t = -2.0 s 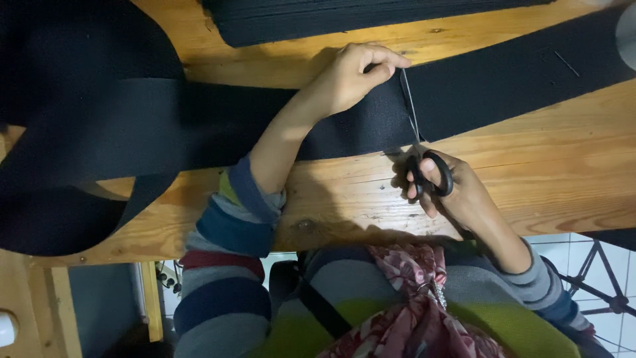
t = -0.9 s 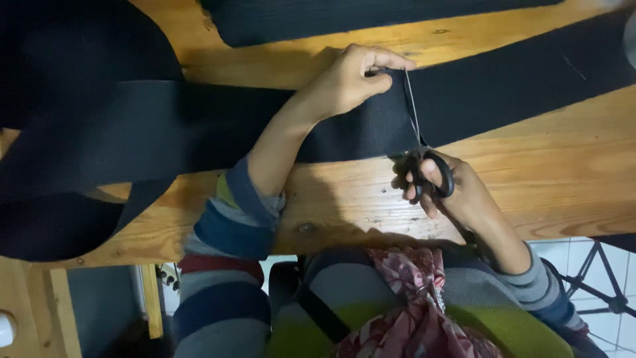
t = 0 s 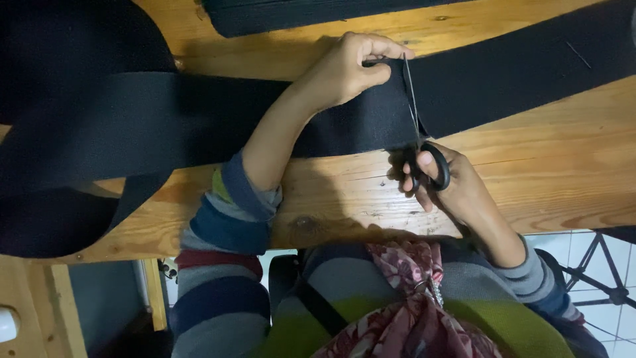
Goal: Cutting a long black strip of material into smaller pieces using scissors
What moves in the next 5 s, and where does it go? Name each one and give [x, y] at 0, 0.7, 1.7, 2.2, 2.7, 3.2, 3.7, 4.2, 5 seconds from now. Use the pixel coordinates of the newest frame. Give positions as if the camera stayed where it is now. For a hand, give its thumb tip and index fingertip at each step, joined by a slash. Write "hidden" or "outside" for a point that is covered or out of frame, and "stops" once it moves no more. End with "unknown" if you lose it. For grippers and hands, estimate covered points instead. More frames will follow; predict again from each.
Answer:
black-handled scissors: [417, 140] [416, 137] [416, 133] [414, 133] [415, 134] [413, 134] [412, 136] [409, 132] [409, 129]
left hand: [385, 68]/[414, 56] [387, 67]/[414, 51] [399, 71]/[370, 68] [401, 71]/[363, 74] [400, 71]/[362, 72] [400, 76]/[356, 72] [400, 75]/[359, 74] [400, 78]/[362, 79] [398, 81]/[370, 82]
right hand: [420, 151]/[408, 171] [419, 150]/[408, 168] [415, 150]/[408, 167] [413, 149]/[405, 164] [411, 150]/[411, 169] [410, 148]/[407, 177] [408, 149]/[404, 176] [405, 145]/[395, 169] [402, 146]/[400, 171]

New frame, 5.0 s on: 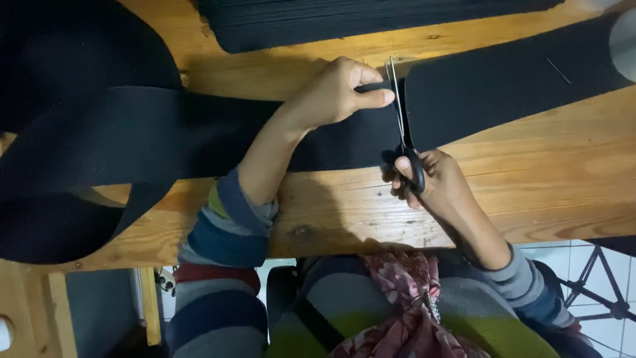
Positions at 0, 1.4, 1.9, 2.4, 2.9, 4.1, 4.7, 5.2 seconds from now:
black-handled scissors: [402, 142] [399, 136] [401, 136] [400, 136] [404, 135] [406, 131] stops
left hand: [392, 97]/[365, 97] [390, 97]/[355, 93] [393, 101]/[355, 98] [388, 104]/[374, 114] [388, 106]/[378, 114] [393, 92]/[369, 101] [394, 99]/[375, 107] [394, 98]/[376, 106]
right hand: [396, 158]/[395, 183] [391, 151]/[390, 180] [395, 151]/[402, 190] [392, 155]/[395, 177] [396, 153]/[398, 177] [402, 150]/[401, 186] [404, 155]/[403, 178] [397, 154]/[407, 189]

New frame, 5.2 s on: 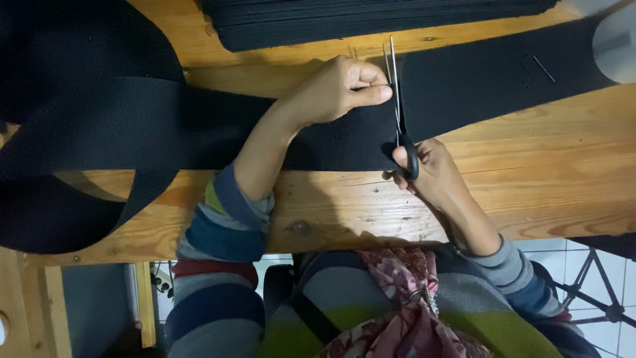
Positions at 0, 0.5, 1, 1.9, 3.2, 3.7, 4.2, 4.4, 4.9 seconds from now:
black-handled scissors: [400, 126] [398, 126] [434, 146] [490, 61] [500, 46] [491, 60] [487, 59] [486, 57] [482, 57]
long coiled black strip: [129, 121] [127, 120] [121, 116] [126, 116] [62, 114] [92, 57] [100, 75] [113, 94] [113, 94]
pinned black strip piece: [512, 80] [512, 80] [512, 80] [512, 80] [512, 80] [512, 80] [512, 80] [512, 80] [529, 72]
left hand: [390, 95]/[374, 103] [388, 102]/[373, 110] [361, 83]/[361, 80] [284, 142]/[290, 106] [123, 76]/[151, 48] outside [54, 27]/outside [248, 55]/[252, 22] [390, 98]/[375, 78]
right hand: [393, 149]/[403, 185] [392, 148]/[403, 167] [433, 188]/[436, 178] [454, 91]/[485, 75] [468, 80]/[493, 63] [465, 89]/[490, 72] [463, 84]/[486, 66] [463, 84]/[480, 66] [459, 84]/[479, 68]

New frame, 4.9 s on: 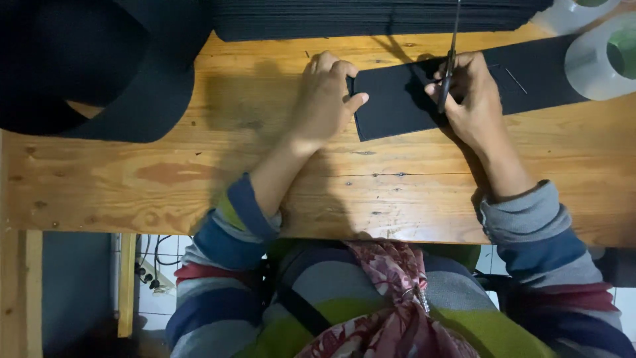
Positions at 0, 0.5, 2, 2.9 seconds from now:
black-handled scissors: [450, 60] [451, 63] [486, 70] [527, 52]
pinned black strip piece: [501, 83] [501, 82] [365, 91] [366, 94]
clear tape roll: [609, 58] [609, 58] [478, 81] [472, 88]
left hand: [366, 94]/[354, 74] [361, 102]/[347, 83] [234, 86]/[242, 67] [224, 89]/[233, 73]
right hand: [429, 85]/[447, 71] [429, 86]/[448, 71] [495, 83]/[514, 62] [542, 50]/[534, 51]

